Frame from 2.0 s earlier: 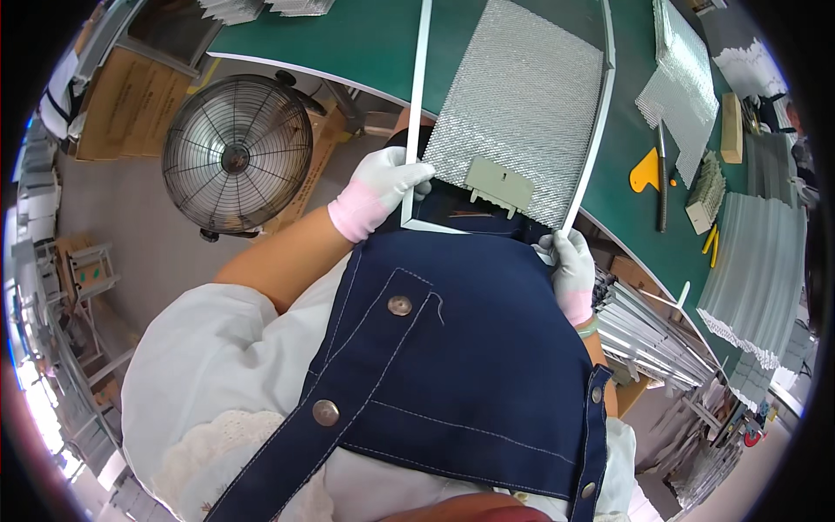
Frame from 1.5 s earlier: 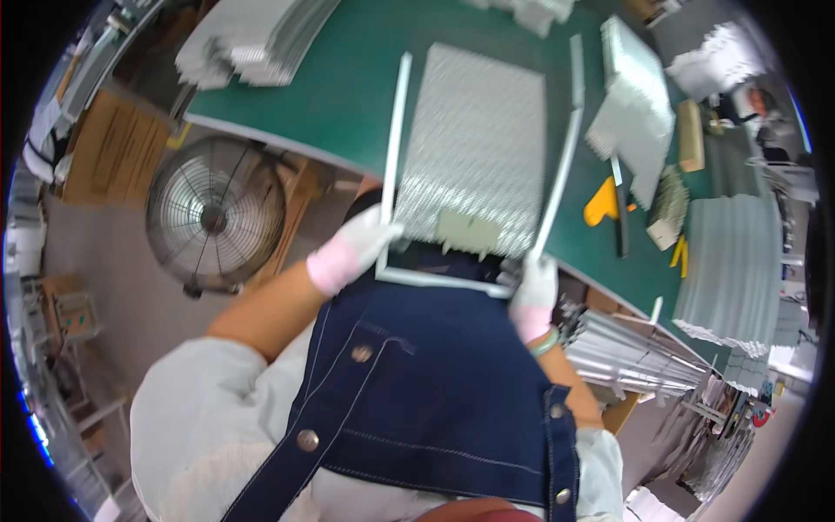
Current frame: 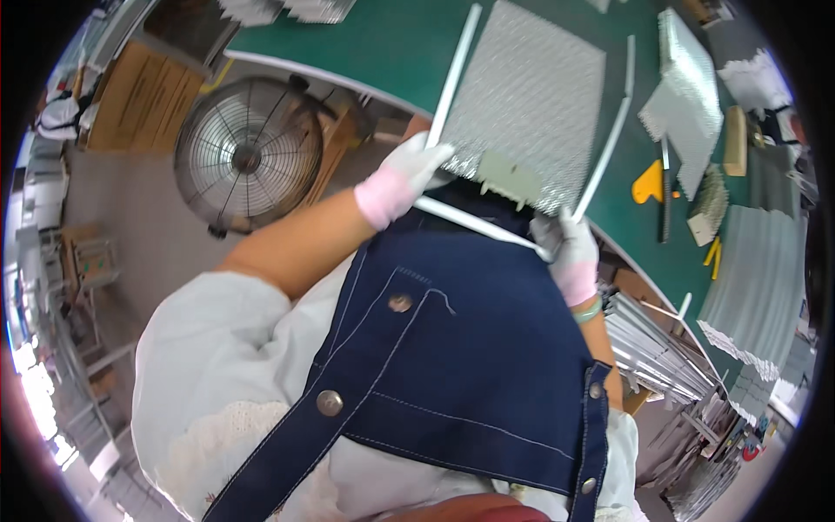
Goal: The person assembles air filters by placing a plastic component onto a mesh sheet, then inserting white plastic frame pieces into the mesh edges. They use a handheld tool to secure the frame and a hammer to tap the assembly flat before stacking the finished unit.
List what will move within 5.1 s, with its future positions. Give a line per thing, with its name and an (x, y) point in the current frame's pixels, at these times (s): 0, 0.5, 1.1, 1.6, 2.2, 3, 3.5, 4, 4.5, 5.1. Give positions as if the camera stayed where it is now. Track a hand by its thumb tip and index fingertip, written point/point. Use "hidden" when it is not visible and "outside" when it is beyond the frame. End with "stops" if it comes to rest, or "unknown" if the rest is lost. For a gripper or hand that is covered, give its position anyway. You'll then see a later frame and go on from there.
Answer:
silver mesh sheet with grey plastic latch: (528, 104) (529, 116) (525, 123) (524, 134) (528, 132) (520, 146) (531, 139) (574, 102) (601, 90) (608, 93)
white folding frame strip: (604, 157) (603, 155) (601, 152) (603, 167) (605, 159) (598, 180) (620, 178) (680, 172) (700, 174) (714, 184)
left hand: (451, 146)/(455, 145) (450, 137)/(459, 130) (456, 141)/(462, 138) (460, 152)/(472, 153) (466, 146)/(477, 140) (466, 159)/(479, 158) (481, 133)/(481, 127) (514, 62)/(514, 50) (527, 75)/(519, 44) (527, 56)/(538, 35)
right hand: (563, 208)/(558, 205) (561, 208)/(556, 199) (555, 208)/(552, 197) (567, 208)/(558, 201) (557, 204)/(548, 195) (565, 218)/(551, 211) (590, 204)/(579, 208) (616, 210)/(615, 178) (641, 208)/(641, 177) (647, 231)/(651, 185)

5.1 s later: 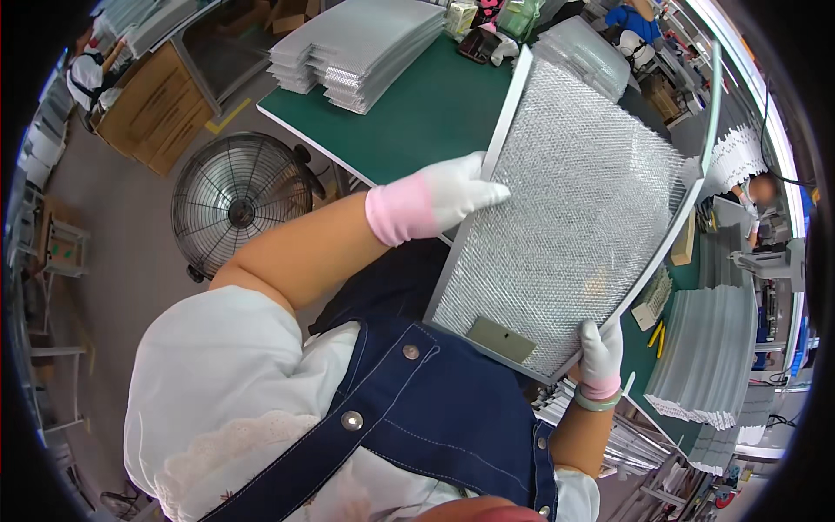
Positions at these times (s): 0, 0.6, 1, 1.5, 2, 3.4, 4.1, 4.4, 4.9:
silver mesh sheet with grey plastic latch: (565, 215) (589, 203) (534, 294) (511, 307) (500, 309) (503, 288) (510, 281) (506, 286) (514, 286)
white folding frame strip: (642, 281) (670, 288) (603, 264) (600, 278) (574, 263) (561, 224) (576, 226) (569, 229) (573, 233)
left hand: (509, 193)/(520, 171) (529, 151)/(533, 136) (430, 328)/(424, 324) (583, 284)/(575, 266) (551, 257)/(538, 244) (473, 216)/(445, 209) (478, 221)/(466, 211) (462, 223)/(456, 217) (446, 211)/(441, 185)
right hand: (587, 322)/(594, 286) (594, 331)/(604, 298) (608, 338)/(601, 311) (597, 286)/(610, 292) (581, 284)/(585, 286) (564, 241)/(561, 241) (579, 240)/(574, 242) (575, 244)/(571, 247) (575, 253)/(574, 258)

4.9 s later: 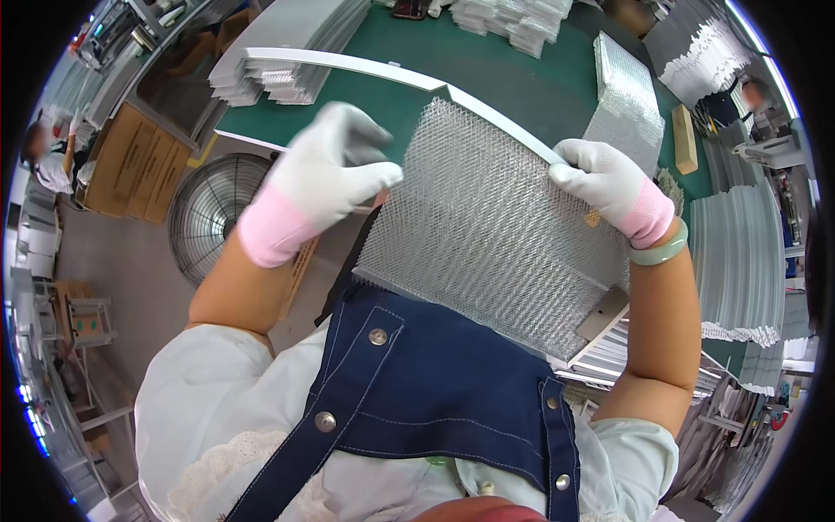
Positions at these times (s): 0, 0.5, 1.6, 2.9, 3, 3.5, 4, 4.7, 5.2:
silver mesh sheet with grey plastic latch: (493, 224) (472, 243) (460, 245) (434, 239) (429, 239) (426, 244) (428, 242) (420, 242) (416, 241)
white folding frame strip: (541, 150) (524, 154) (471, 162) (413, 312) (406, 309) (394, 310) stops
left hand: (390, 164)/(379, 141) (497, 158)/(487, 143) (438, 154)/(434, 154) (513, 157)/(507, 146) (500, 152)/(490, 144) (463, 152)/(461, 145) (436, 147)/(435, 140) (471, 159)/(463, 159) (508, 166)/(490, 164)
right hand: (549, 170)/(553, 178) (526, 167)/(549, 178) (485, 172)/(508, 180) (535, 165)/(550, 151) (532, 163)/(550, 166) (529, 169)/(544, 180) (518, 160)/(531, 174) (517, 183)/(523, 185) (528, 177)/(534, 177)

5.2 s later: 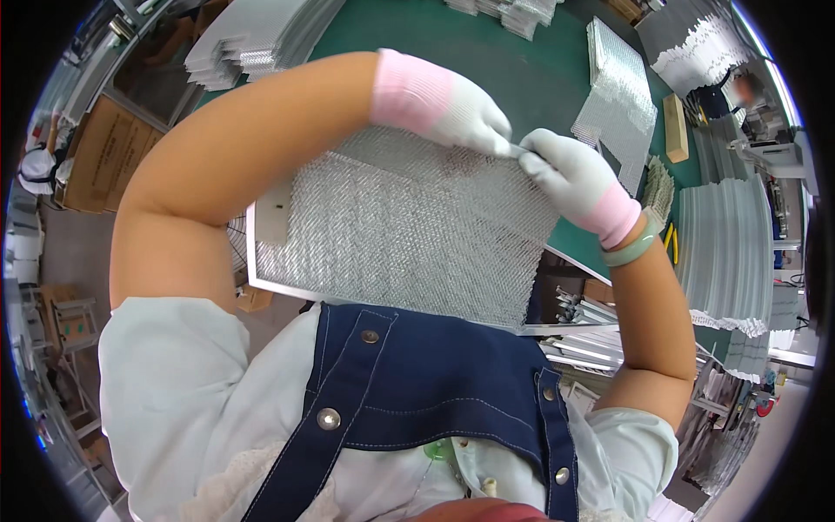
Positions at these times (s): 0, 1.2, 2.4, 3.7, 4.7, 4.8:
silver mesh sheet with grey plastic latch: (404, 228) (419, 234) (416, 226) (564, 77) (529, 291) (507, 298)
white folding frame strip: (385, 307) (506, 174) (523, 154) (621, 166) (603, 270) (585, 281)
left hand: (504, 152)/(483, 149) (478, 172)/(473, 168) (490, 158)/(482, 150) (543, 16)/(561, 6) (451, 185)/(464, 173) (451, 186)/(462, 173)
right hand: (524, 164)/(528, 163) (563, 214)/(577, 215) (565, 144)/(569, 129) (636, 144)/(643, 104) (537, 202)/(535, 190) (532, 197)/(529, 193)

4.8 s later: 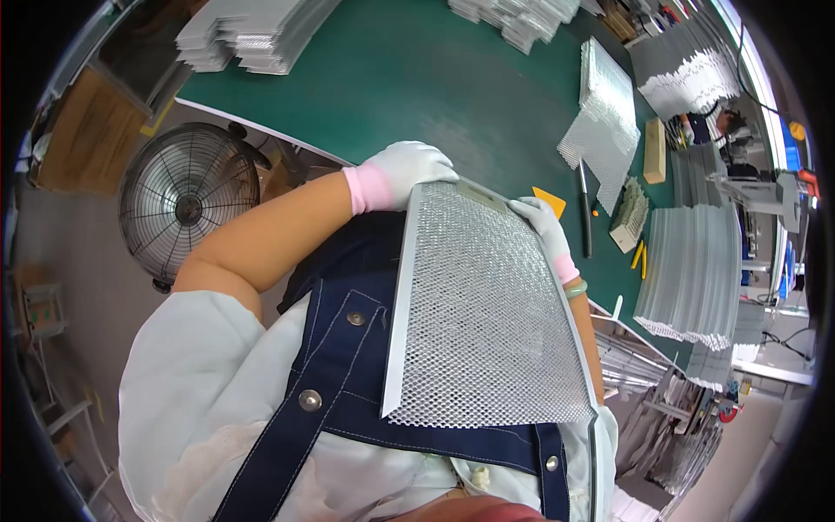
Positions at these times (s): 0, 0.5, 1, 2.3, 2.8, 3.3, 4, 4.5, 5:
silver mesh sheet with grey plastic latch: (485, 307) (588, 135) (564, 114) (602, 104) (604, 106) (605, 107) (537, 195) (547, 201) (547, 206)
white folding frame strip: (561, 294) (608, 212) (616, 197) (647, 185) (648, 184) (645, 194) (573, 254) (578, 255) (583, 261)
left hand: (438, 194)/(450, 182) (451, 163)/(454, 145) (505, 128)/(523, 99) (604, 31)/(597, 25) (604, 29)/(604, 25) (606, 30)/(610, 24) (572, 133)/(570, 127) (577, 133)/(581, 95) (588, 151)/(598, 120)
right hand: (515, 210)/(512, 205) (519, 205)/(521, 194) (510, 203)/(518, 183) (696, 155)/(712, 116) (687, 164)/(699, 112) (684, 122)/(689, 74) (606, 193)/(604, 159) (610, 199)/(611, 170) (614, 218)/(619, 188)

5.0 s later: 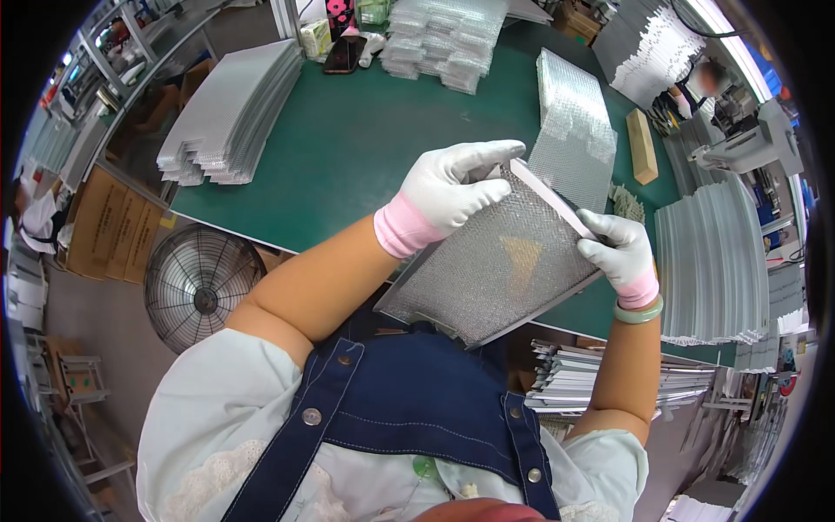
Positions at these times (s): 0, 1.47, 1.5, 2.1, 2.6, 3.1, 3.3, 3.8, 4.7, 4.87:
silver mesh sheet with grey plastic latch: (489, 261) (468, 271) (467, 273) (465, 271) (457, 96) (438, 148) (436, 144) (435, 146) (427, 137) (424, 135)
white folding frame strip: (541, 309) (517, 327) (514, 329) (506, 328) (437, 29) (455, 116) (449, 116) (454, 121) (440, 118) (433, 120)
small hammer with black handle: hidden hidden hidden hidden hidden (556, 223) (557, 220) (603, 312) (543, 248) (545, 259)
left hand: (509, 192)/(517, 151) (504, 201)/(511, 162) (503, 199)/(510, 161) (473, 198)/(460, 147) (587, 217)/(630, 187) (519, 257)/(502, 217) (512, 264)/(502, 216) (518, 270)/(510, 221) (508, 269)/(498, 222) (502, 268)/(490, 222)
right hand: (579, 249)/(578, 213) (540, 208)/(544, 176) (539, 208)/(544, 175) (519, 204)/(522, 170) (584, 269)/(596, 234) (563, 232)/(581, 228) (558, 235)/(572, 229) (622, 348)/(628, 326) (554, 275)/(560, 256) (636, 225)/(637, 219)

